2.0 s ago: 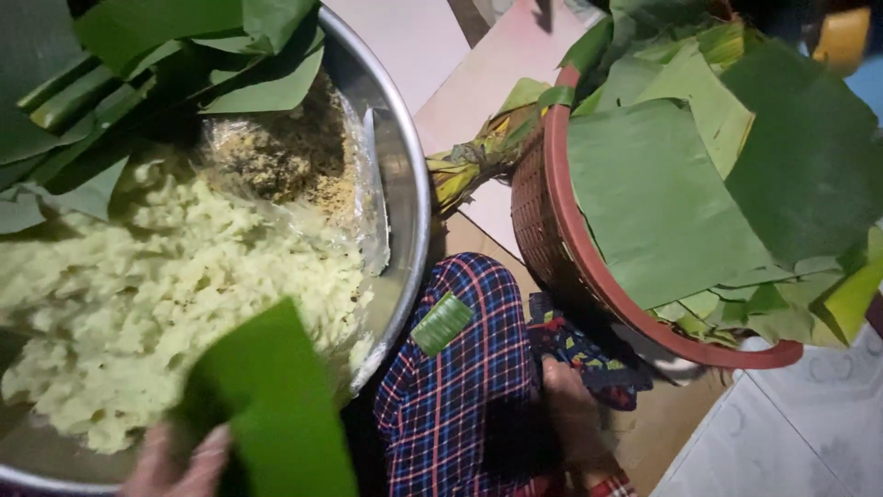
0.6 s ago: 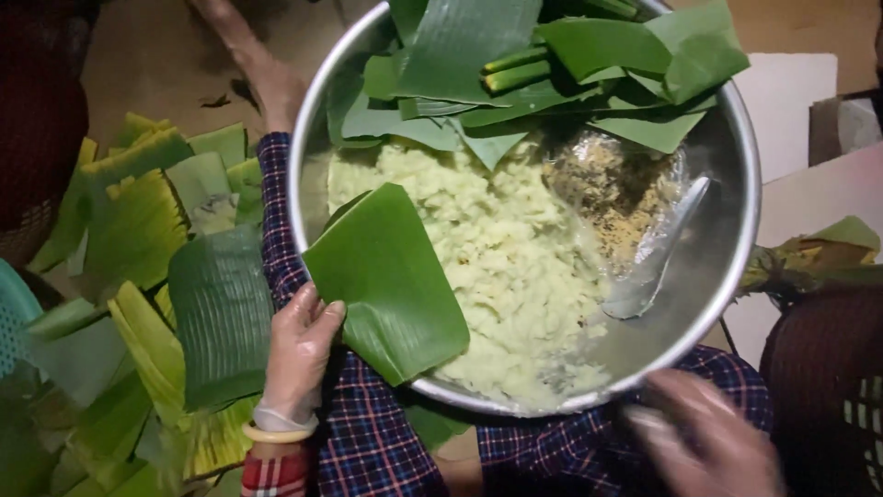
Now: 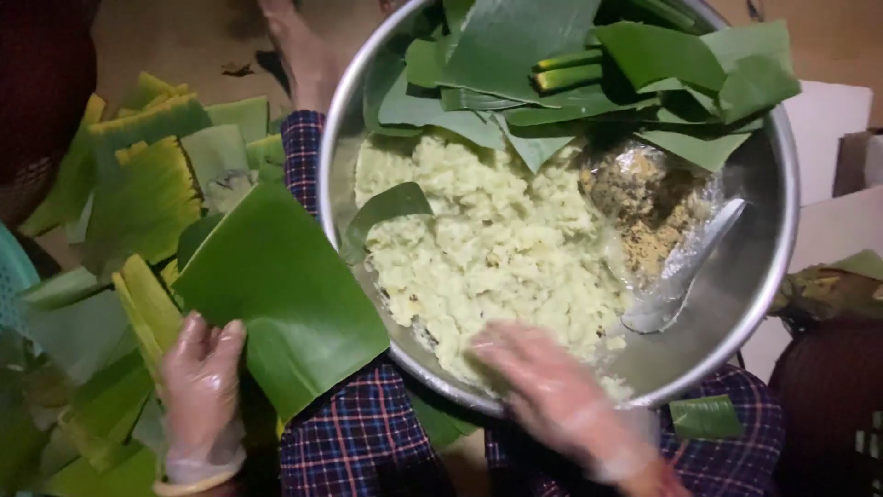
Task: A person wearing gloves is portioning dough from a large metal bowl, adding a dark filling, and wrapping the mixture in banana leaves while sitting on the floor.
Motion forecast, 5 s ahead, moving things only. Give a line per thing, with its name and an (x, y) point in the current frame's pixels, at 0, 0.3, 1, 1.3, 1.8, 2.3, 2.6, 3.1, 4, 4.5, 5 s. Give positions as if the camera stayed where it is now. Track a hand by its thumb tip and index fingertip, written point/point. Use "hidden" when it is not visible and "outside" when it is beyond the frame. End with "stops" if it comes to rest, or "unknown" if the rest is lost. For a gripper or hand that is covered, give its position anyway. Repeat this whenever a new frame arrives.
glossy square banana leaf: (280, 297) (214, 301) (338, 221) (338, 221) hidden hidden hidden hidden hidden hidden hidden
large dark ribbed banana leaf: (517, 44) (517, 44) (540, 37) (245, 101) (225, 302) stops
rectangular ribbed banana leaf: hidden hidden hidden (559, 59) (559, 59) (475, 74) (394, 257) (372, 250) stops
pale green dough portion: hidden hidden hidden hidden hidden hidden hidden (621, 413) (483, 324) (504, 306) (476, 311)
left hand: (233, 332)/(215, 308) (167, 334)/(127, 309) (491, 40)/(499, 21) (179, 178)/(173, 164) (362, 152)/(367, 123) (418, 109)/(407, 52) (325, 239)/(330, 187) (398, 274)/(402, 237) (466, 290)/(479, 274) (510, 302)/(507, 270) (496, 329)/(501, 284)
right hand: (502, 384)/(483, 355) (524, 397)/(525, 384) (509, 378)/(502, 376) (490, 380)/(501, 364) (528, 369)/(519, 352) (516, 394)/(507, 366) (504, 390)/(500, 359) (593, 382)/(589, 365) (513, 360)/(508, 299) (518, 342)/(511, 315) (564, 374)/(549, 311)

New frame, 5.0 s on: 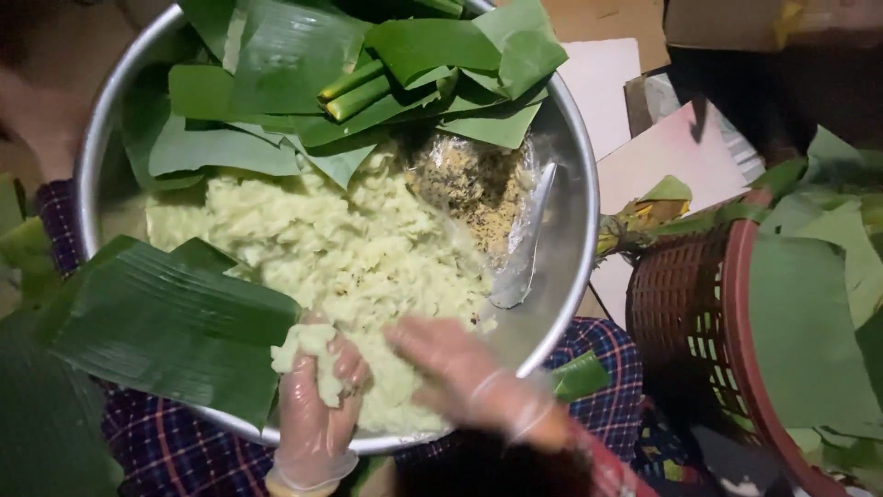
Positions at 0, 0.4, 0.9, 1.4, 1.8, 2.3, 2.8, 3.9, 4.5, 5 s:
pale green dough portion: (312, 356) (342, 333) (353, 328) (342, 333) (348, 330) (347, 333) (338, 342) (328, 345) (330, 362) (384, 354)
left hand: (340, 366)/(332, 317) (364, 336)/(352, 295) (345, 327)/(354, 292) (349, 320)/(351, 294) (334, 320)/(347, 286) (312, 315)/(335, 285) (305, 317)/(330, 288) (317, 320)/(318, 299) (301, 343)/(337, 298) (225, 405)/(203, 345)
right hand: (426, 382)/(396, 324) (475, 198)/(493, 195) (477, 189)/(491, 192) (470, 206)/(484, 188) (469, 226)/(473, 212) (353, 343)/(340, 332) (344, 345)/(341, 332) (354, 345)/(345, 331) (331, 345)/(312, 329) (371, 349)/(363, 312)

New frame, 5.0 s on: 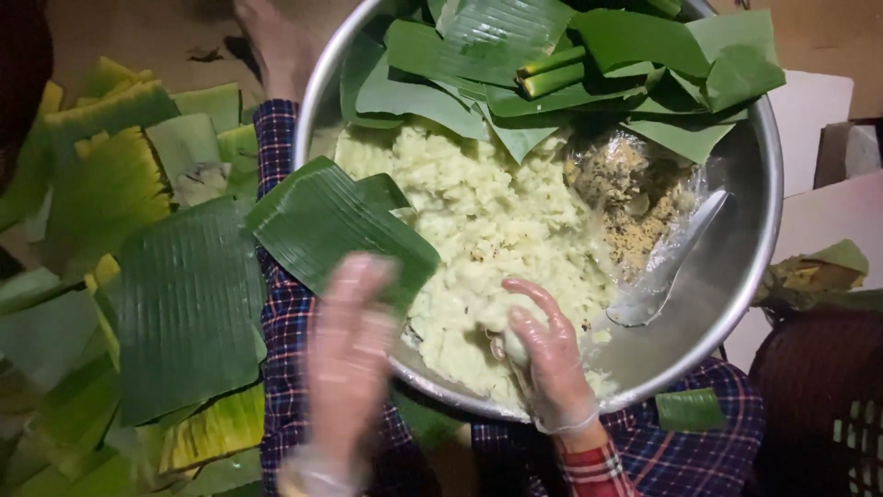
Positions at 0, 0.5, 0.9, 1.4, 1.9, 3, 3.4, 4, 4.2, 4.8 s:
rectangular ribbed banana leaf: (342, 235) (392, 269) (442, 252) (458, 266) (451, 281) (435, 291) (425, 305) (415, 297) (418, 302) (498, 351)
pale green dough portion: (513, 329) (527, 349) (437, 304) (450, 300) hidden hidden hidden hidden hidden hidden
left hand: (393, 324)/(386, 267) (369, 290)/(369, 244) (423, 293)/(432, 268) (428, 286)/(452, 302) (437, 284)/(444, 265) (444, 268)/(473, 289) (408, 260)/(448, 274) (407, 271)/(430, 273) (411, 285)/(429, 268) (528, 368)/(531, 355)
right hand: (506, 319)/(501, 283) (512, 335)/(504, 313) (441, 330)/(452, 270) (438, 368)/(431, 305) (457, 340)/(460, 304) (449, 348)/(458, 298) (459, 336)/(440, 336) (658, 421)/(661, 402) outside outside

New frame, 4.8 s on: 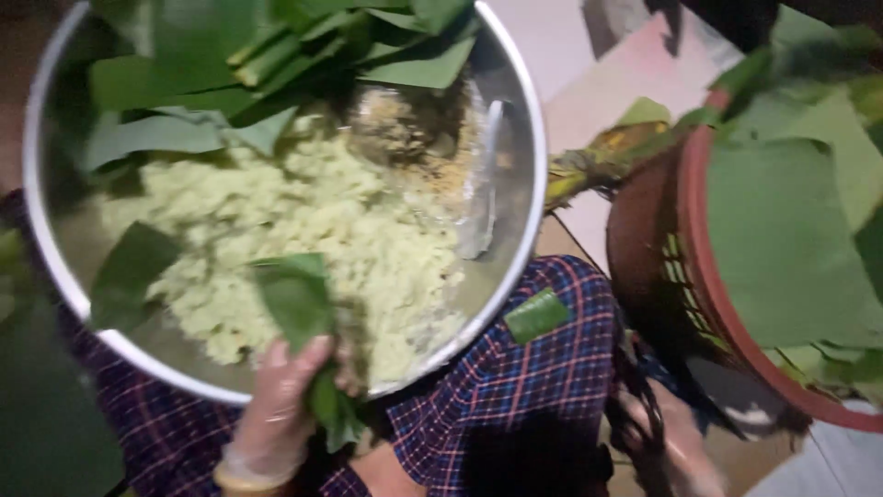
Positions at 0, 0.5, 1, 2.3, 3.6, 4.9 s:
rectangular ribbed banana leaf: (306, 338) (460, 402) (460, 397) outside outside outside
black scissors: (635, 407) (575, 425) (570, 414) hidden hidden hidden
small oblong banana leaf: hidden hidden hidden hidden (153, 93) (63, 83)
left hand: (325, 341)/(339, 325) (463, 411)/(473, 402) (480, 408)/(486, 404) outside outside (139, 271)/(116, 235)
right hand: (621, 407)/(610, 388) (583, 459)/(571, 432) (589, 433)/(579, 415) (323, 310)/(284, 256) (121, 120)/(76, 108) (232, 202)/(222, 183)

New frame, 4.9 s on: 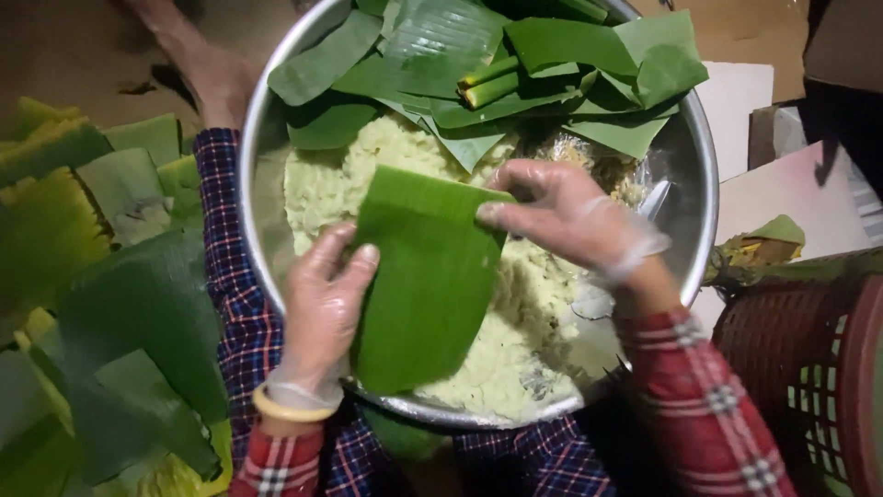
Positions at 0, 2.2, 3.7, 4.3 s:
broad bright green banana leaf: (425, 276) (138, 365) stops
pale green dough portion: hidden hidden (421, 278) (416, 304)
left hand: (383, 254)/(370, 216) outside (374, 254)/(420, 237) (425, 327)/(428, 259)
right hand: (478, 225)/(470, 204) (469, 390)/(469, 372) (414, 293)/(410, 236) (409, 294)/(408, 286)

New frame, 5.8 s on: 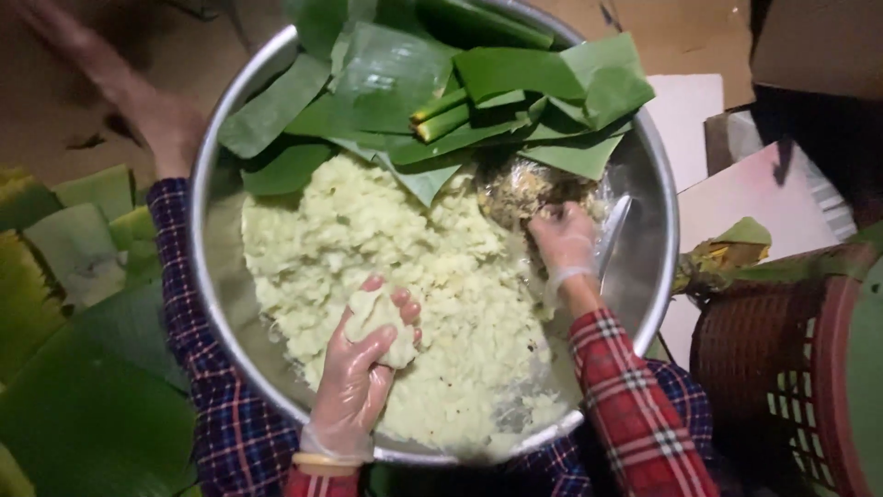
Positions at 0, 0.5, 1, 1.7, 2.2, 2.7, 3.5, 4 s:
small oblong banana leaf: (273, 106) (273, 106) (273, 106) (273, 106) (273, 106) (301, 103) (379, 294) (378, 301)
pale green dough portion: (379, 326) (383, 325) (384, 322) (364, 343) (327, 348) (460, 355) (388, 339) (356, 337)
left hand: (391, 335)/(381, 278) (354, 312)/(395, 279) (376, 326)/(370, 280) (332, 320)/(352, 276) (330, 321)/(308, 299) (408, 118)/(335, 72) (364, 340)/(388, 327) (342, 374)/(331, 305)
right hand: (536, 225)/(544, 217) (390, 339)/(382, 324) (391, 337)/(416, 274) (367, 356)/(367, 294) (435, 394)/(428, 388) (483, 342)/(444, 339) (388, 348)/(382, 292) (368, 376)/(358, 323)

